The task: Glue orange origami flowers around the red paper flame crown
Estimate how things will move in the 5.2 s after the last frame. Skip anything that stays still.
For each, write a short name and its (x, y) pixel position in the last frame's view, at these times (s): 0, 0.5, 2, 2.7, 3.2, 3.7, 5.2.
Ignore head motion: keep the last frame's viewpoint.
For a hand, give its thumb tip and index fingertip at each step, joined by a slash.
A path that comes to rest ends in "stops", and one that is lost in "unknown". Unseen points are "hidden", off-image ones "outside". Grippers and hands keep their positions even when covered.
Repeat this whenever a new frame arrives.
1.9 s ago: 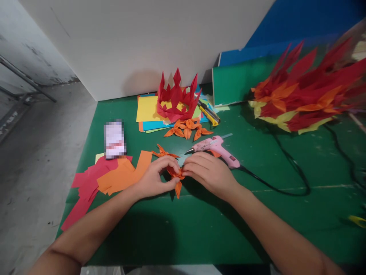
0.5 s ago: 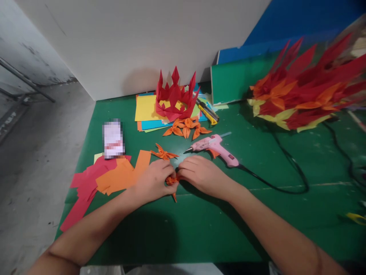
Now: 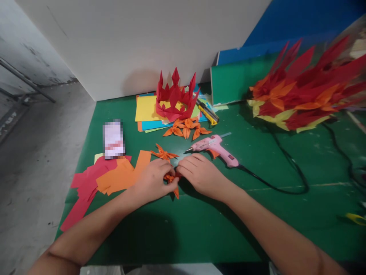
orange origami flower: (173, 182) (174, 182) (173, 183) (172, 182) (178, 175) (173, 168) (176, 166)
left hand: (177, 177)/(174, 179) (178, 183)/(176, 179) (179, 179)/(173, 179) (172, 178)/(173, 182) (177, 171)/(174, 172) (174, 170)/(173, 168) (172, 168)/(170, 168)
right hand: (181, 172)/(181, 174) (182, 175)/(183, 176) (180, 175)/(180, 177) (182, 175)/(182, 179) (183, 178)/(184, 166) (177, 176)/(174, 165) (181, 171)/(179, 163)

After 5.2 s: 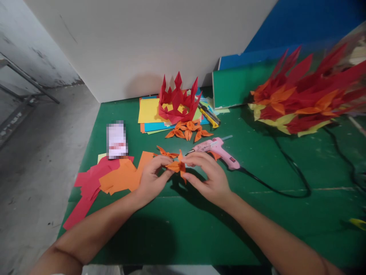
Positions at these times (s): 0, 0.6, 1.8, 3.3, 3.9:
orange origami flower: (179, 166) (158, 129) (157, 132) stops
orange origami flower: (166, 154) (166, 154) (170, 163) stops
left hand: (175, 167)/(173, 168) (158, 146)/(154, 138) (164, 159)/(163, 164) (175, 167)/(171, 157) (174, 167)/(171, 157)
right hand: (184, 171)/(182, 162) (219, 149)/(216, 146) (223, 157)/(226, 158) (206, 160)/(218, 167) (212, 158)/(219, 164)

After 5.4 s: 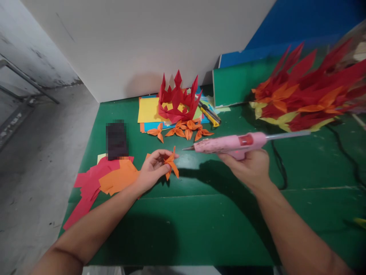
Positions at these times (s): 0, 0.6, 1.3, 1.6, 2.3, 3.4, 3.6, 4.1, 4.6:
orange origami flower: (172, 163) (168, 161) (172, 166) (179, 177) (180, 177) (179, 178) (179, 178) (176, 175) (177, 171)
pink hot glue gun: (236, 144) (246, 128) (241, 137) (245, 139) stops
left hand: (172, 165)/(171, 156) (169, 163)/(168, 155) (171, 170)/(173, 157) (155, 154)/(154, 140) (174, 167)/(167, 160) (181, 180)/(181, 175) (181, 180)/(181, 176) (182, 179)/(180, 169) (183, 177)/(178, 168)
right hand: (216, 151)/(226, 152) (242, 134)/(251, 144) (234, 136)/(244, 137) (210, 147)/(208, 142) (186, 192)/(193, 173) (183, 174)/(186, 174) (182, 174)/(186, 175) (184, 172)/(184, 174) (186, 171)/(184, 170)

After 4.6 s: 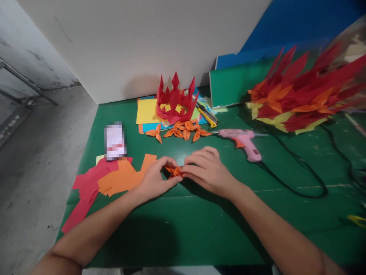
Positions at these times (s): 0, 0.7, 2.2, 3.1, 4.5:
orange origami flower: (175, 171) (178, 170) (174, 169) (171, 179) (178, 171)
left hand: (181, 177)/(176, 169) (177, 166)/(175, 161) (176, 167)/(175, 164) (172, 170)/(173, 173) (175, 169)/(177, 169)

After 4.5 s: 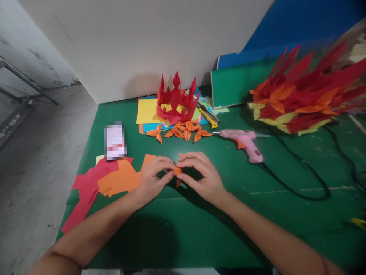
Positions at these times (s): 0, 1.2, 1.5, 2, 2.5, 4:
orange origami flower: (178, 173) (177, 178) (177, 177) (175, 170) (181, 177) (183, 214)
left hand: (176, 171)/(177, 171) (178, 173)/(179, 175) (174, 168)/(176, 171) (169, 164)/(170, 167) (177, 166)/(172, 172) (151, 195)/(153, 176)
right hand: (178, 172)/(178, 166) (177, 176)/(179, 171) (178, 175)/(179, 169) (188, 160)/(187, 154) (196, 162)/(189, 164) (210, 140)/(197, 129)

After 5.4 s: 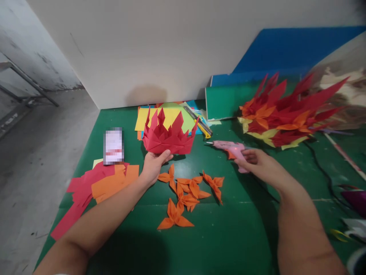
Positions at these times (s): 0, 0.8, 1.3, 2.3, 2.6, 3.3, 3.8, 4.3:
pink hot glue gun: (232, 150) (230, 145) (214, 155) (215, 157) (215, 155) (215, 158) (225, 155) (214, 159)
left hand: (172, 150)/(168, 145) (177, 153)/(173, 153) (179, 154)/(174, 153) (177, 152)/(172, 151) (177, 153)/(172, 151) (176, 152)/(172, 152) (177, 153)/(171, 151) (180, 154)/(173, 150)
right hand: (232, 159)/(239, 154) (214, 155)/(225, 163) (208, 159)/(217, 169) (215, 161)/(221, 172) (215, 160)/(217, 166) (214, 160)/(212, 155) (218, 158)/(218, 154) (212, 160)/(210, 158)

